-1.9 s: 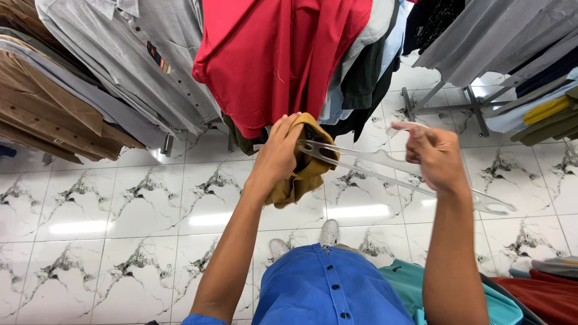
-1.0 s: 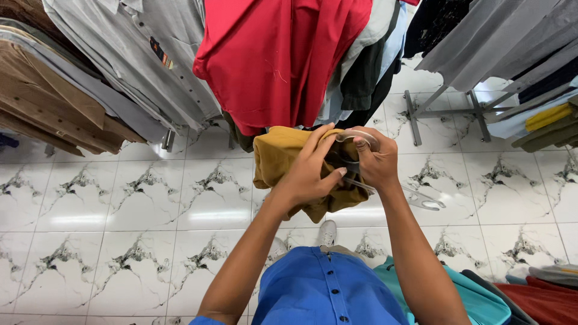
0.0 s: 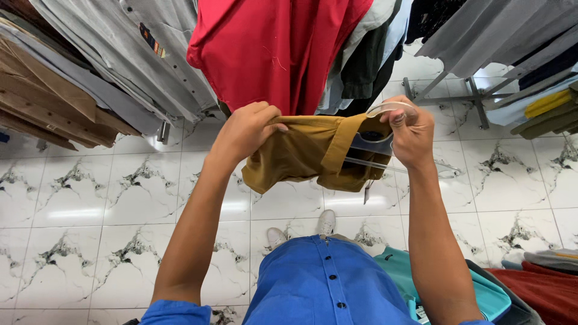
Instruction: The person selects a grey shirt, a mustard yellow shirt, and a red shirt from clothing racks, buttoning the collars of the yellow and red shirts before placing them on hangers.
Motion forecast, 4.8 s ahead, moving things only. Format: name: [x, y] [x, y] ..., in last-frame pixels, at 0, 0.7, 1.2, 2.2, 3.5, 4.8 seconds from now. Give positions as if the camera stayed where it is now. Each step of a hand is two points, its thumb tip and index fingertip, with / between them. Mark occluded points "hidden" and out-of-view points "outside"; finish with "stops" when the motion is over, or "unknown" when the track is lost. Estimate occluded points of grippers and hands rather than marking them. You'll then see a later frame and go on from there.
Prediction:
mustard yellow shirt: [307, 152] [293, 147] [302, 173] [295, 162] [306, 149] [296, 148]
clear plastic hanger: [372, 152] [367, 138] [351, 143] [304, 136] [293, 130] [290, 133]
left hand: [283, 124]/[277, 119] [261, 112]/[259, 116] [311, 142]/[327, 128] [280, 145]/[292, 134] [273, 144]/[283, 133] [274, 148]/[281, 140]
right hand: [394, 108]/[377, 117] [379, 93]/[376, 111] [347, 105]/[349, 112] [370, 126]/[361, 121] [381, 113]/[380, 107] [340, 129]/[340, 113]

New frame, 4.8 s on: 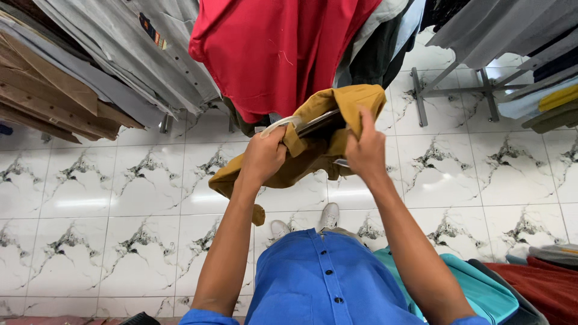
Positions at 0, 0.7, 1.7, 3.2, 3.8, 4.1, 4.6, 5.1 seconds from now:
mustard yellow shirt: [303, 144] [271, 159] [177, 123] [130, 45] [129, 43] [133, 45] [140, 54] [128, 55]
clear plastic hanger: [296, 128] [282, 132] [187, 104] [131, 16] stops
left hand: [279, 143]/[287, 135] [260, 142]/[266, 140] [123, 117]/[123, 113] [98, 58]/[93, 55] [112, 54]/[110, 45] [121, 53]/[117, 45] [135, 68]/[135, 55] [114, 73]/[116, 69]
right hand: [349, 125]/[350, 109] [268, 117]/[262, 109] [165, 92]/[169, 79] [122, 70]/[129, 65] [145, 57]/[148, 63] [146, 73]/[150, 74] [148, 83]/[146, 79] [139, 90]/[157, 90]

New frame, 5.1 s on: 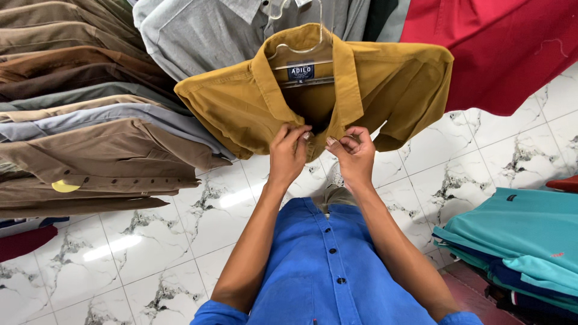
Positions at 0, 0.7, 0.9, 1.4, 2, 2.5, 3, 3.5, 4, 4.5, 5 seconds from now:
left hand: [305, 132]/[310, 127] [308, 147]/[314, 144] [308, 147]/[312, 144] [322, 153]/[315, 141] [310, 140]/[310, 136] [309, 141]/[310, 137] [311, 142]/[309, 134] [309, 139]/[308, 132] [307, 138]/[303, 131] [302, 143]/[305, 136] [292, 118]/[298, 120]
right hand: [327, 140]/[346, 133] [317, 152]/[331, 135] [322, 152]/[329, 141] [316, 149]/[322, 142] [318, 144]/[321, 133] [318, 145]/[323, 132] [319, 143]/[326, 139] [318, 141]/[321, 137] [314, 138]/[315, 137] [330, 132]/[334, 140] [333, 131]/[335, 130]

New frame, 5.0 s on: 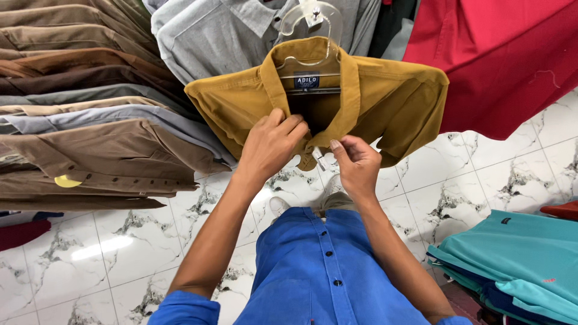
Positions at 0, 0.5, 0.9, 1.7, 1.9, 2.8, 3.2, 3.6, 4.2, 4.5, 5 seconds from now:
mustard yellow shirt: [321, 107] [324, 108] [328, 106] [329, 103] [329, 104] [326, 98] stops
left hand: [294, 127]/[300, 129] [310, 131]/[314, 131] [318, 132]/[320, 127] [321, 128]/[318, 119] [321, 132]/[320, 125] [314, 127]/[320, 119] [313, 123]/[317, 118] [314, 125]/[315, 117] [314, 126]/[317, 125] [317, 129]/[319, 125] [314, 125]/[313, 122]
right hand: [334, 141]/[335, 141] [318, 142]/[323, 144] [315, 142]/[325, 142] [324, 144]/[329, 139] [321, 142]/[328, 133] [319, 134]/[324, 125] stops

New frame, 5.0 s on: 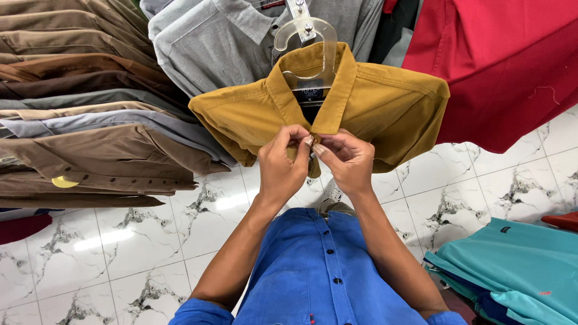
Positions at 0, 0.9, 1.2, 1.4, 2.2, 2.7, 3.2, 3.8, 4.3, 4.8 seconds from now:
mustard yellow shirt: [323, 110] [310, 118] [315, 115] [308, 118] [303, 117] [294, 117] [297, 139] [299, 176] [347, 188] [401, 207]
clear plastic hanger: [309, 78] [309, 78] [309, 78] [309, 78] [309, 78] [300, 73] [308, 107] [308, 159] [371, 157] [399, 182]
left hand: [307, 137]/[306, 135] [262, 98]/[248, 61] [228, 90]/[219, 84] [219, 94]/[196, 91] [238, 168]/[217, 172] [235, 106]/[234, 98] [213, 120]/[202, 107] [233, 160]/[225, 144] [315, 191]/[300, 168] [375, 211]/[371, 176]
right hand: [314, 145]/[317, 134] [366, 102]/[383, 87] [406, 87]/[415, 78] [411, 95]/[427, 80] [327, 168]/[336, 165] [312, 93]/[327, 81] [313, 115]/[344, 124] [313, 162]/[332, 172] [374, 176]/[395, 183] [415, 198]/[435, 202]

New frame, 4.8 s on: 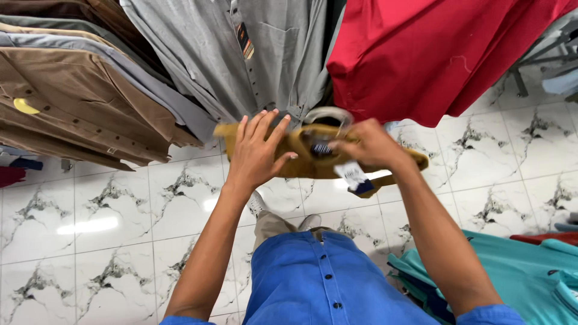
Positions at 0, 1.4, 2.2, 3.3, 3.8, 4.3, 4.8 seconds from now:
mustard yellow shirt: [321, 155] [213, 67] [217, 12] [237, 37] [243, 45] [227, 28] [227, 28]
clear plastic hanger: [325, 135] [215, 10] outside outside stops
left hand: [295, 155]/[289, 116] [191, 39]/[186, 31] outside [196, 108]/[188, 102] [216, 148]/[212, 156] [247, 158]/[250, 158] [323, 135]/[326, 136]
right hand: [329, 143]/[348, 149] [290, 35]/[301, 33] outside [302, 96]/[305, 97] [302, 123]/[305, 125] [298, 120]/[298, 128] [368, 108]/[364, 119]

